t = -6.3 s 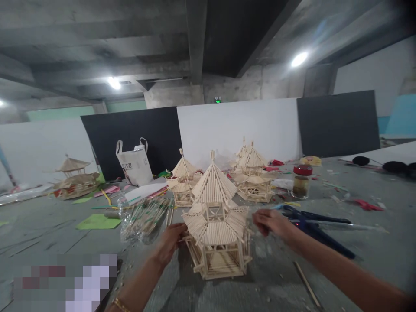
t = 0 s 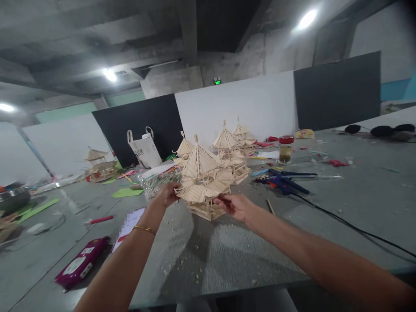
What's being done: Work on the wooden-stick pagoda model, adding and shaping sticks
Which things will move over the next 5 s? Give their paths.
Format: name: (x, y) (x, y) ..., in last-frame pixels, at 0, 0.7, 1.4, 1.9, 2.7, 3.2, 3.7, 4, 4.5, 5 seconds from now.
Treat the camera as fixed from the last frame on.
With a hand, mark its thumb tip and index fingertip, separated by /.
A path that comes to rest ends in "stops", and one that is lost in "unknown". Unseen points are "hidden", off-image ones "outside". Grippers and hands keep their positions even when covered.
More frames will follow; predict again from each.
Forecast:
wooden-stick pagoda model: (202, 182) (201, 183) (204, 180) (199, 186) (199, 186) (199, 186) (199, 186) (199, 186) (196, 190) (193, 191)
left hand: (180, 179)/(182, 180) (181, 209)/(184, 207) (219, 207)/(219, 203) (217, 208)/(217, 205) (184, 233)/(188, 229) (166, 204)/(169, 205) (176, 196)/(175, 196) (179, 203)/(180, 204) (178, 200)/(180, 201) (179, 197)/(181, 199)

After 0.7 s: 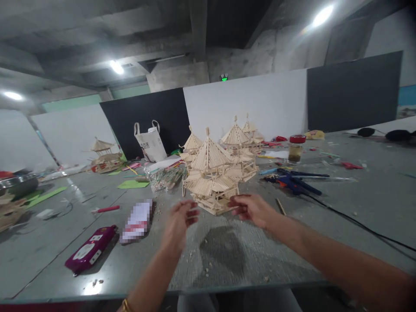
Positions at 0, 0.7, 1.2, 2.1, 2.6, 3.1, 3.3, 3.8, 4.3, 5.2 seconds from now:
wooden-stick pagoda model: (211, 176) (213, 174) (208, 179) (208, 179) (208, 179) (208, 179) (208, 179) (206, 184) stops
left hand: (190, 201)/(193, 200) (228, 202)/(228, 197) (227, 202)/(227, 200) (194, 225)/(197, 221) (174, 196)/(176, 197) (183, 189)/(182, 189) (187, 196)/(187, 197) (186, 193)/(187, 193) (187, 189)/(188, 191) (182, 177)/(184, 177)

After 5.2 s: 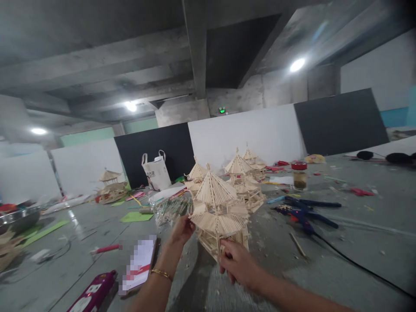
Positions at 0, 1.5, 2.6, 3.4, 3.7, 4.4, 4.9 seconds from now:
wooden-stick pagoda model: (216, 217) (219, 219) (215, 220) (208, 225) (211, 225) (214, 226) (215, 226)
left hand: (191, 209)/(193, 209) (216, 241)/(217, 246) (194, 234)/(198, 237) (185, 210)/(186, 212) (183, 236)/(182, 237) (202, 256)/(207, 265) (190, 217)/(191, 216)
right hand: (218, 260)/(217, 258) (244, 209)/(252, 215) (250, 226)/(245, 226) (241, 242)/(232, 241) (252, 229)/(247, 226) (246, 203)/(244, 211) (249, 254)/(238, 247)

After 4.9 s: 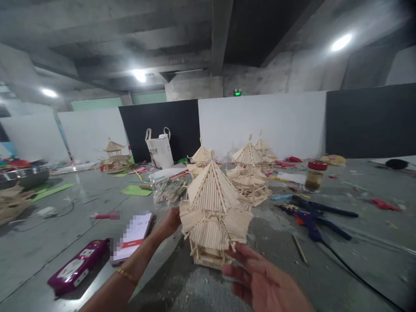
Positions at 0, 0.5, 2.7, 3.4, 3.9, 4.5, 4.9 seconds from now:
short wooden stick pieces: hidden hidden hidden (170, 224) (195, 311) (214, 306) (226, 300)
left hand: (187, 202)/(188, 200) (176, 227)/(177, 226) unknown
right hand: (248, 257)/(235, 245) (256, 249)/(250, 242) unknown

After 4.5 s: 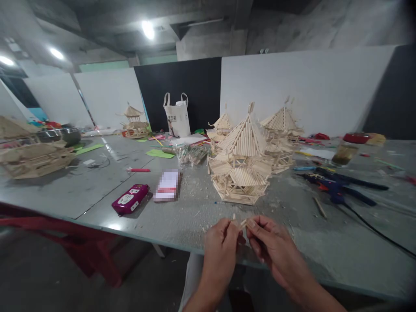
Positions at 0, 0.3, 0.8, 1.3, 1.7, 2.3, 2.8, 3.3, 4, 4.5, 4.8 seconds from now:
short wooden stick pieces: (244, 224) (252, 223) (236, 220) (224, 223) (239, 220) (238, 234) (237, 248) (247, 238) (242, 231) (247, 234) (244, 236)
left hand: (234, 220)/(239, 239) (207, 206)/(210, 214) (221, 216)/(221, 214) (221, 218)/(223, 243) (217, 215)/(226, 223) (245, 249)/(242, 266) (231, 237)/(229, 252) (248, 229)/(249, 237) (240, 228)/(242, 239) (236, 238)/(245, 242) (233, 243)/(243, 246)
right hand: (243, 218)/(247, 233) (254, 213)/(258, 228) (236, 213)/(239, 228) (223, 219)/(227, 233) (239, 218)/(242, 233) (244, 264)/(252, 282) (253, 237)/(261, 264) (252, 233)/(256, 259) (245, 233)/(243, 244) (250, 237)/(249, 247) (242, 236)/(248, 246)

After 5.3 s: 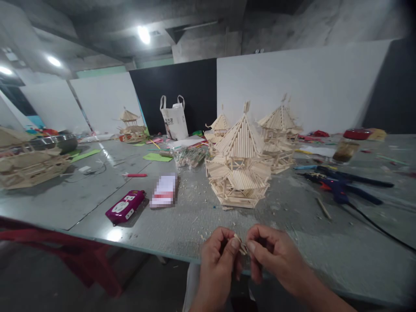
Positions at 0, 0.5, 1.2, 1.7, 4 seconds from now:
short wooden stick pieces: (242, 245) (237, 235) (231, 224) hidden (228, 216)
left hand: (238, 236)/(238, 247) (233, 228)/(235, 241) (232, 217)/(234, 226) (237, 221)/(243, 226) unknown
right hand: (244, 242)/(248, 253) (264, 246)/(269, 259) (263, 218)/(263, 225) (245, 230)/(240, 233) unknown

